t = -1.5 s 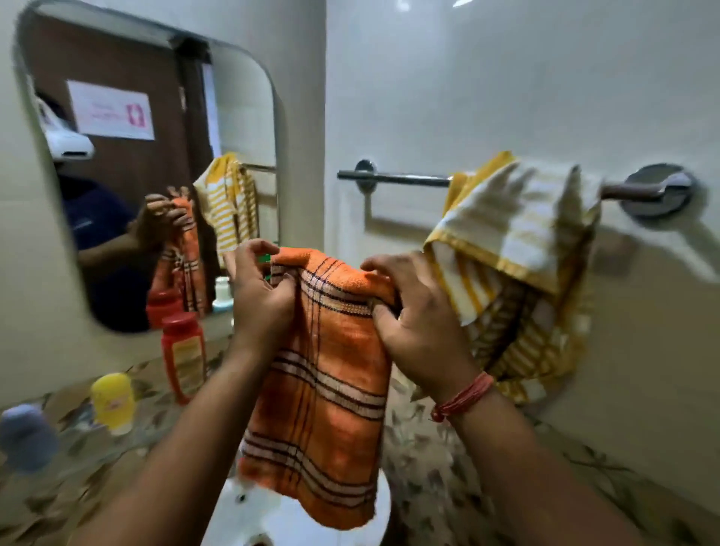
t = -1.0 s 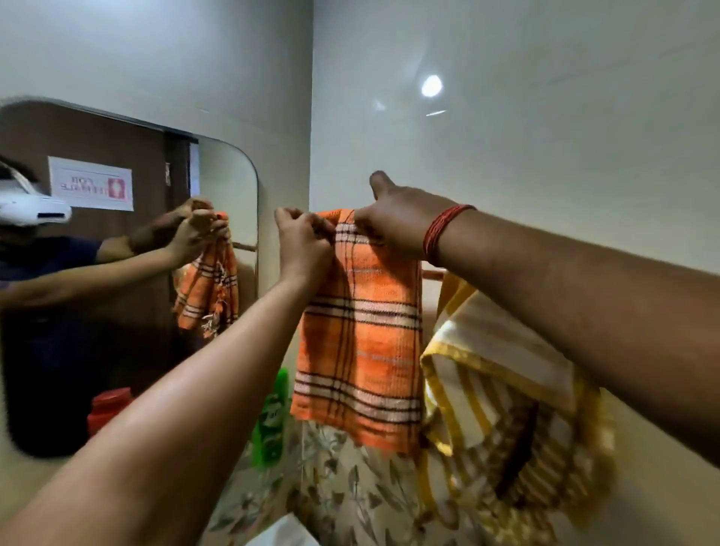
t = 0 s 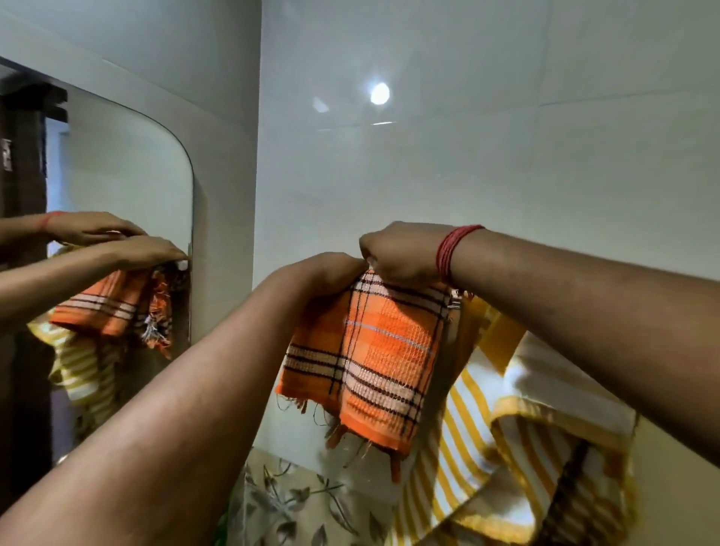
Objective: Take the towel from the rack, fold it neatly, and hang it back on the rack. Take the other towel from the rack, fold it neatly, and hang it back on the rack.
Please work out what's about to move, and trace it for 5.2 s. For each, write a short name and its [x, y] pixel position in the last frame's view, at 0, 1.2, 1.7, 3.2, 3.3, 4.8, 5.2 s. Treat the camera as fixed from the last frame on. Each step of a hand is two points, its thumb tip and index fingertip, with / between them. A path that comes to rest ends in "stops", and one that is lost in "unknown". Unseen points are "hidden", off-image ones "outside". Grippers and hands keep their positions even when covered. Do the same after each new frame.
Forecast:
orange plaid towel: [366, 355] [381, 352] [328, 354] stops
yellow and white striped towel: [523, 433] [523, 433] [527, 424] outside outside outside outside
left hand: [362, 267]/[359, 286] [395, 278]/[386, 260] [571, 355]/[541, 320] unknown
right hand: [369, 268]/[374, 258] [405, 303]/[414, 260] [560, 368]/[609, 333] outside outside outside outside

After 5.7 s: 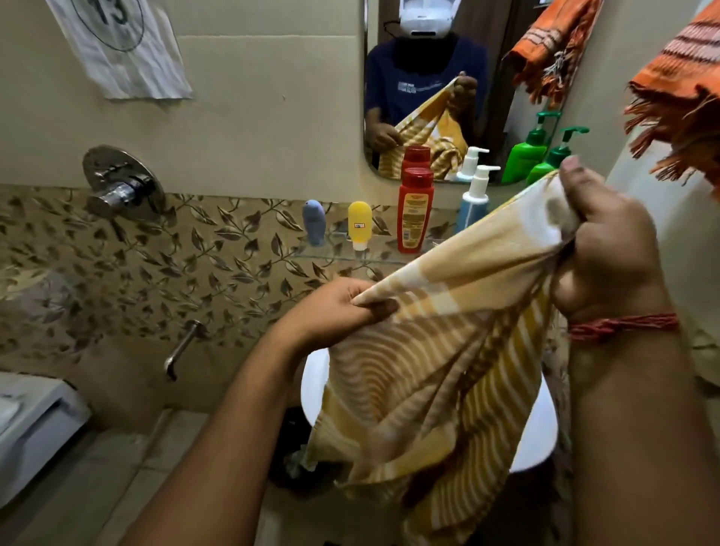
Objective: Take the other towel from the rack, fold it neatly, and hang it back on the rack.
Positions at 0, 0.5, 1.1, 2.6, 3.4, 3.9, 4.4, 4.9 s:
yellow and white striped towel: [450, 360] [414, 385] [407, 413] [411, 398] [402, 337] [395, 321] [418, 318] [395, 302]
left hand: [394, 308]/[392, 321] [357, 328]/[345, 337] [417, 275]/[399, 286] [429, 286]/[429, 280] [413, 212]/[404, 181] [344, 160]/[348, 170] [457, 217]/[469, 206] [320, 120]/[332, 140]
right hand: [561, 157]/[532, 166] [472, 256]/[472, 272] [408, 287]/[407, 288] [415, 230]/[420, 244] [451, 239]/[430, 222] [472, 275]/[455, 271] [458, 232]/[423, 205] [502, 315]/[485, 307]

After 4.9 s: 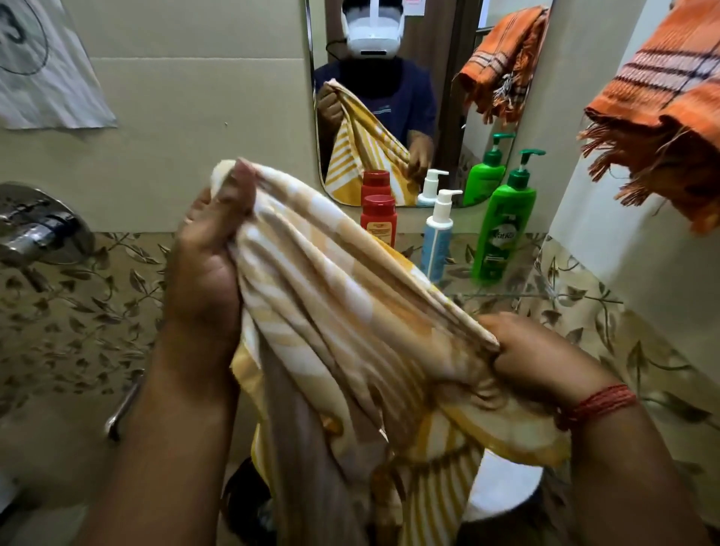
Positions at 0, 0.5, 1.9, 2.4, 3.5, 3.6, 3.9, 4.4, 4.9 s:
yellow and white striped towel: [366, 366] [374, 378] [382, 487] [384, 463] [361, 435] [361, 431] [357, 415] [339, 422] [211, 525]
left hand: [253, 166]/[274, 183] [245, 170]/[258, 189] [404, 275]/[415, 283] [352, 345]/[351, 354] [356, 300]/[372, 284] [355, 291]/[373, 281] [315, 283]/[334, 274] [301, 271]/[334, 271] [112, 278]/[151, 234]
right hand: [483, 357]/[464, 350] [502, 383]/[504, 369] [390, 328]/[395, 338] [393, 315]/[388, 335] [373, 287]/[382, 302] [371, 285]/[383, 297] [350, 303]/[357, 318] [342, 336]/[337, 314] [165, 398]/[153, 386]

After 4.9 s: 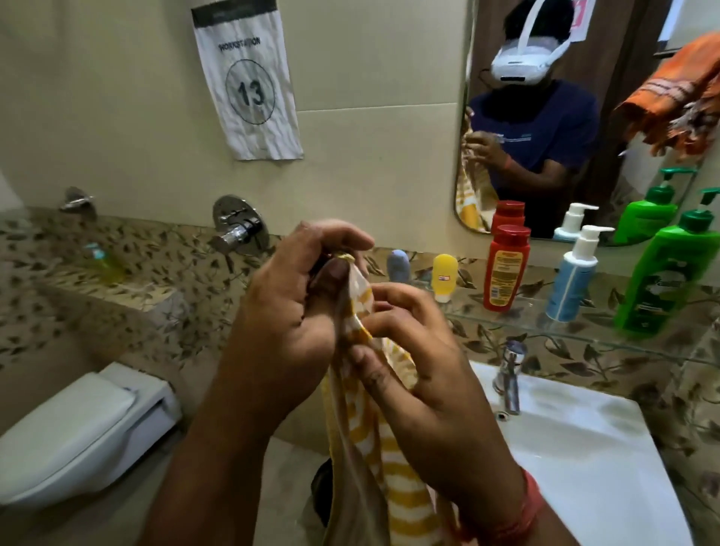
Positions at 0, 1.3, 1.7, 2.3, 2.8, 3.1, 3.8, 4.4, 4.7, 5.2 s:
yellow and white striped towel: [377, 439] [353, 420] [378, 422] [395, 431] [369, 422] [355, 412] [372, 405] [376, 403] [376, 399] [379, 407]
right hand: [353, 349]/[345, 340] [404, 432]/[416, 448] [498, 417]/[450, 399] [486, 471]/[476, 463] [387, 414]/[381, 412] [374, 416]/[364, 402] [429, 366]/[407, 375] [421, 391]/[419, 396] [411, 412]/[397, 411] [469, 431]/[453, 444]

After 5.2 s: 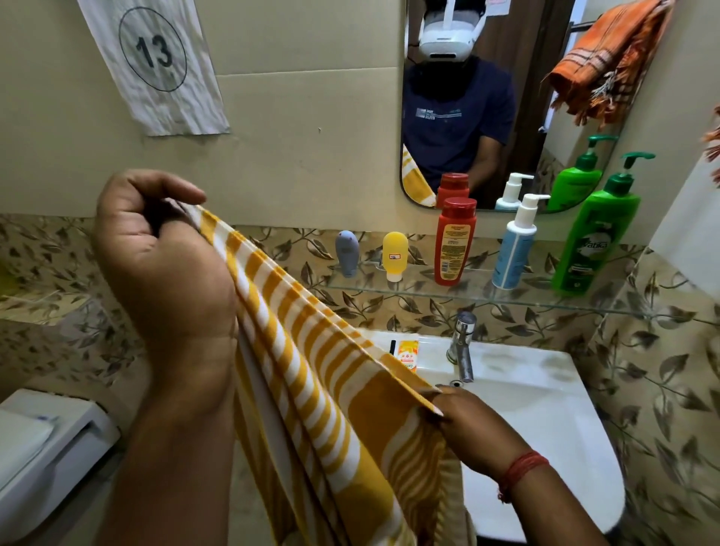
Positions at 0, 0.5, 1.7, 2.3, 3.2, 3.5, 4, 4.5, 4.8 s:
yellow and white striped towel: [343, 405] [405, 446] [419, 441] [405, 395] [409, 391] [412, 398] [420, 389] [473, 415] [434, 422]
left hand: [180, 233]/[188, 193] [447, 370]/[425, 330] [438, 350]/[425, 362] [323, 277]/[327, 286] [306, 272]/[317, 280] [305, 276]/[319, 283] [308, 275]/[316, 285] [380, 242]/[396, 247] [397, 221]/[434, 230]
right hand: [434, 410]/[420, 425] [405, 362]/[412, 379] [425, 369]/[438, 390] [508, 400]/[525, 412] [549, 335]/[536, 330] [535, 377]/[566, 403] [605, 336]/[610, 347] [660, 340]/[627, 279] [444, 323]/[439, 319]

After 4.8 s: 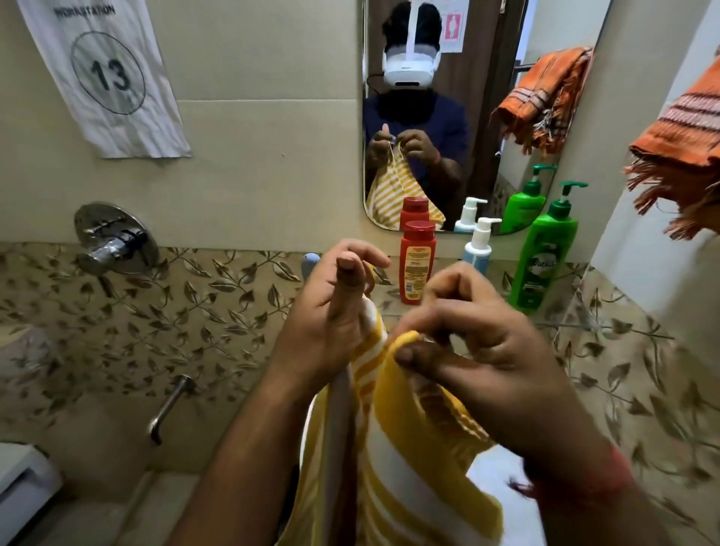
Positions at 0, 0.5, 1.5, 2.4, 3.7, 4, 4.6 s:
yellow and white striped towel: [388, 450] [394, 443] [404, 441] [388, 421] [360, 383] [373, 406] [370, 412]
left hand: [346, 253]/[388, 257] [391, 320]/[395, 299] [396, 322]/[405, 309] [350, 277]/[355, 269] [207, 268]/[188, 249] [238, 267]/[226, 249] [223, 288]/[210, 266]
right hand: [397, 349]/[392, 345] [395, 326]/[396, 326] [401, 327]/[422, 325] [386, 354]/[385, 346] [479, 419]/[488, 410] [450, 327]/[433, 331] [467, 389]/[459, 390]

